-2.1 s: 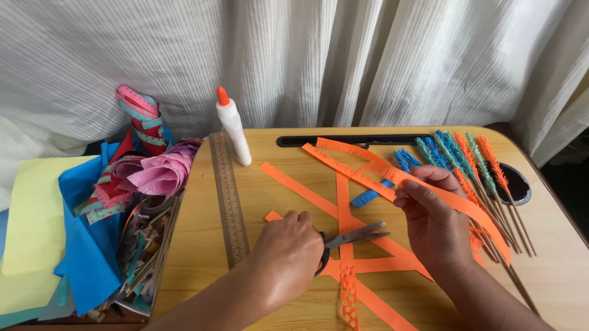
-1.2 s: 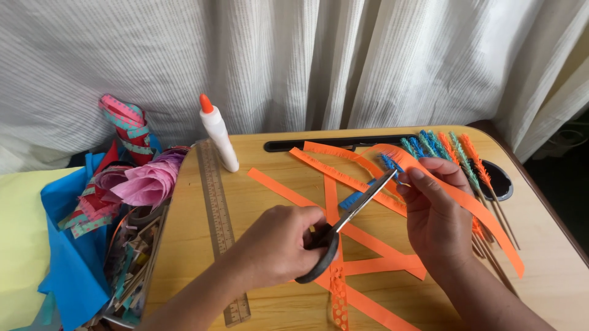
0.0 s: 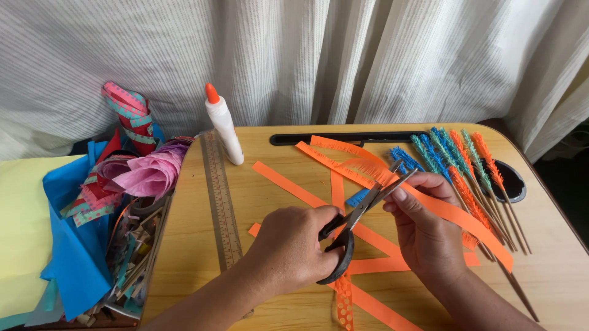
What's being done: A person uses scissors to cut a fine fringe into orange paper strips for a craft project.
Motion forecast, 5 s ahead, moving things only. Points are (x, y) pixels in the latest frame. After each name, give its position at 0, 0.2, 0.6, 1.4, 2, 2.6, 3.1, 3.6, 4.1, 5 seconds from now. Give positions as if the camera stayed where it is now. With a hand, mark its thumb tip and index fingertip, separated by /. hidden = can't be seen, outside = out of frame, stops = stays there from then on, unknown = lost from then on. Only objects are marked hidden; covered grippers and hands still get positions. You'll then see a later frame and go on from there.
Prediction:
left hand: (342, 245)/(322, 244) (341, 245)/(325, 243) (339, 249)/(325, 243) (338, 244)/(326, 241) (338, 242)/(324, 233) (337, 239)/(324, 237) (338, 243)/(324, 232) (342, 243)/(323, 245) (339, 239)/(322, 241) (337, 243)/(325, 233)

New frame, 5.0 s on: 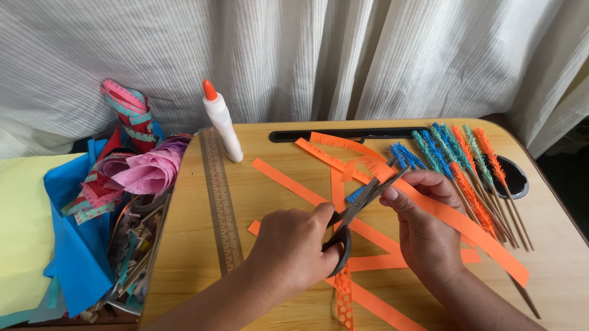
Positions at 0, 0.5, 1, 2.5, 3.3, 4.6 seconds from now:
left hand: (336, 240)/(324, 229) (341, 240)/(320, 242) (334, 235)/(321, 232) (335, 232)/(321, 233) (333, 234)/(320, 232) (342, 237)/(321, 241)

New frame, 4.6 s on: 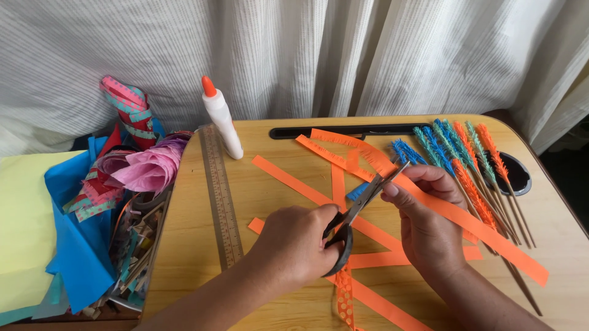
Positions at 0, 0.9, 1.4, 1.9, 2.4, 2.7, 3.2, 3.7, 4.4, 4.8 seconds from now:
black-handled scissors: (350, 215) (348, 210) (349, 208) (338, 211) (346, 208) (348, 208) (355, 213) stops
partly fringed orange paper strip: (423, 198) (418, 195) (418, 194) (433, 182) (430, 182) (425, 185) (435, 186) (429, 192) (439, 189) (440, 187)
left hand: (342, 234)/(322, 238) (333, 225)/(322, 220) (336, 233)/(324, 217) (321, 241)/(306, 239) (339, 245)/(325, 237) (344, 243)/(325, 235) (342, 239)/(326, 228) (346, 238)/(330, 229) (341, 239)/(328, 224) (343, 235)/(331, 220)
right hand: (389, 190)/(407, 176) (385, 193)/(404, 177) (386, 193)/(407, 178) (412, 176)/(424, 167) (410, 179)/(418, 163) (404, 175)/(401, 168) (415, 173)/(411, 172) (410, 181)/(406, 179) (420, 175)/(419, 174) (421, 172)/(417, 173)

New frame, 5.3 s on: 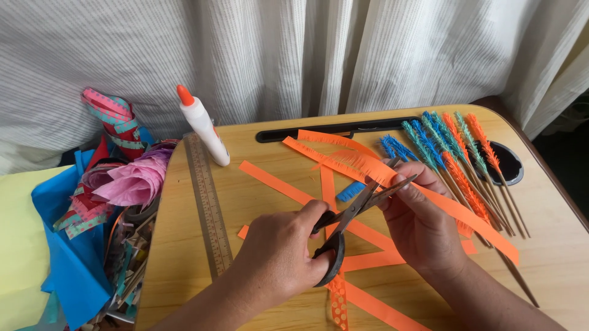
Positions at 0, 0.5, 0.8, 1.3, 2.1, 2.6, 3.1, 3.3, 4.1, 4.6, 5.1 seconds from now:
partly fringed orange paper strip: (416, 189) (413, 193) (411, 196) (409, 198) (406, 197) (406, 198) (416, 191) (415, 192) (407, 199) (406, 198) (403, 201)
right hand: (399, 182)/(397, 181) (395, 182)/(390, 183) (389, 185)/(385, 189) (384, 188)/(382, 189) (383, 189)/(376, 188) (383, 190)/(381, 190) (395, 182)/(395, 178) (393, 181)/(392, 181) (383, 187)/(380, 192) (381, 189)/(379, 192) (377, 191)/(376, 191)

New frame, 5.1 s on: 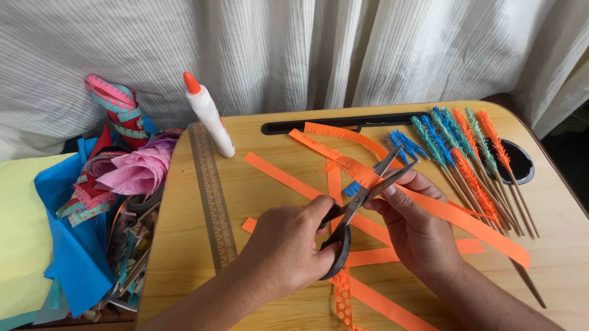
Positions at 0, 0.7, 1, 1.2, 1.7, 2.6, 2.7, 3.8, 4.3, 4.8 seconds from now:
black-handled scissors: (351, 211) (342, 204) (333, 170) (348, 186) (331, 174) (335, 172) (335, 173) (350, 230) (358, 220) (356, 219)
partly fringed orange paper strip: (412, 197) (435, 169) (390, 198) (373, 216) (365, 206) (365, 213) (361, 213) (441, 156) (437, 163) (427, 177)
left hand: (340, 235)/(324, 228) (348, 244)/(328, 229) (323, 203)/(322, 175) (337, 218)/(342, 186) (327, 207)/(329, 191) (326, 208)/(330, 195) (324, 208)/(329, 197) (335, 261)/(334, 246) (342, 249)/(343, 232) (341, 242)/(337, 231)
right hand: (386, 186)/(384, 186) (416, 163)/(425, 164) (371, 200)/(377, 197) (351, 221)/(356, 216) (358, 217)/(349, 192) (344, 224)/(340, 194) (344, 223)/(335, 196) (431, 157)/(413, 165) (426, 164)/(412, 179) (412, 177)/(395, 174)

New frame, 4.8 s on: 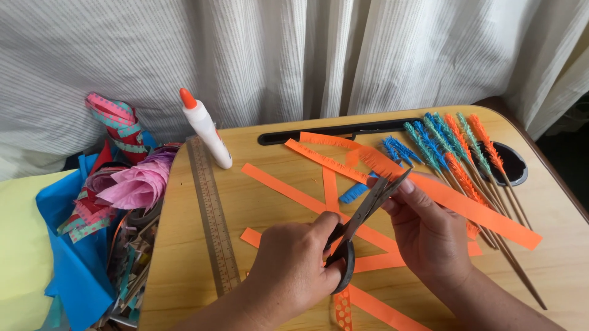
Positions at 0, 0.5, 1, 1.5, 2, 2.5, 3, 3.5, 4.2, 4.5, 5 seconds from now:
black-handled scissors: (352, 227) (348, 228) (347, 225) (346, 221) (346, 218) (345, 216) (352, 229) (351, 229) (349, 223) (352, 228) (353, 229)
partly fringed orange paper strip: (420, 183) (424, 169) (406, 166) (397, 174) (396, 178) (387, 177) (398, 180) (396, 184) (397, 179) (397, 181) (394, 184)
left hand: (338, 250)/(333, 240) (334, 251)/(330, 243) (336, 248)/(336, 233) (336, 244)/(332, 234) (336, 245)/(331, 234) (334, 246)/(335, 232) (344, 254)/(346, 234) (342, 256)/(345, 235) (343, 254)/(344, 234) (344, 259)/(347, 235) (343, 262)/(347, 232)
right hand: (405, 184)/(389, 181) (417, 172)/(413, 186) (409, 173)/(402, 183) (406, 176)/(389, 170) (392, 181)/(383, 174) (396, 188)/(386, 191) (398, 189)/(382, 185) (395, 194)/(384, 190) (401, 188)/(392, 189) (399, 189)/(402, 191) (396, 191)/(401, 190)

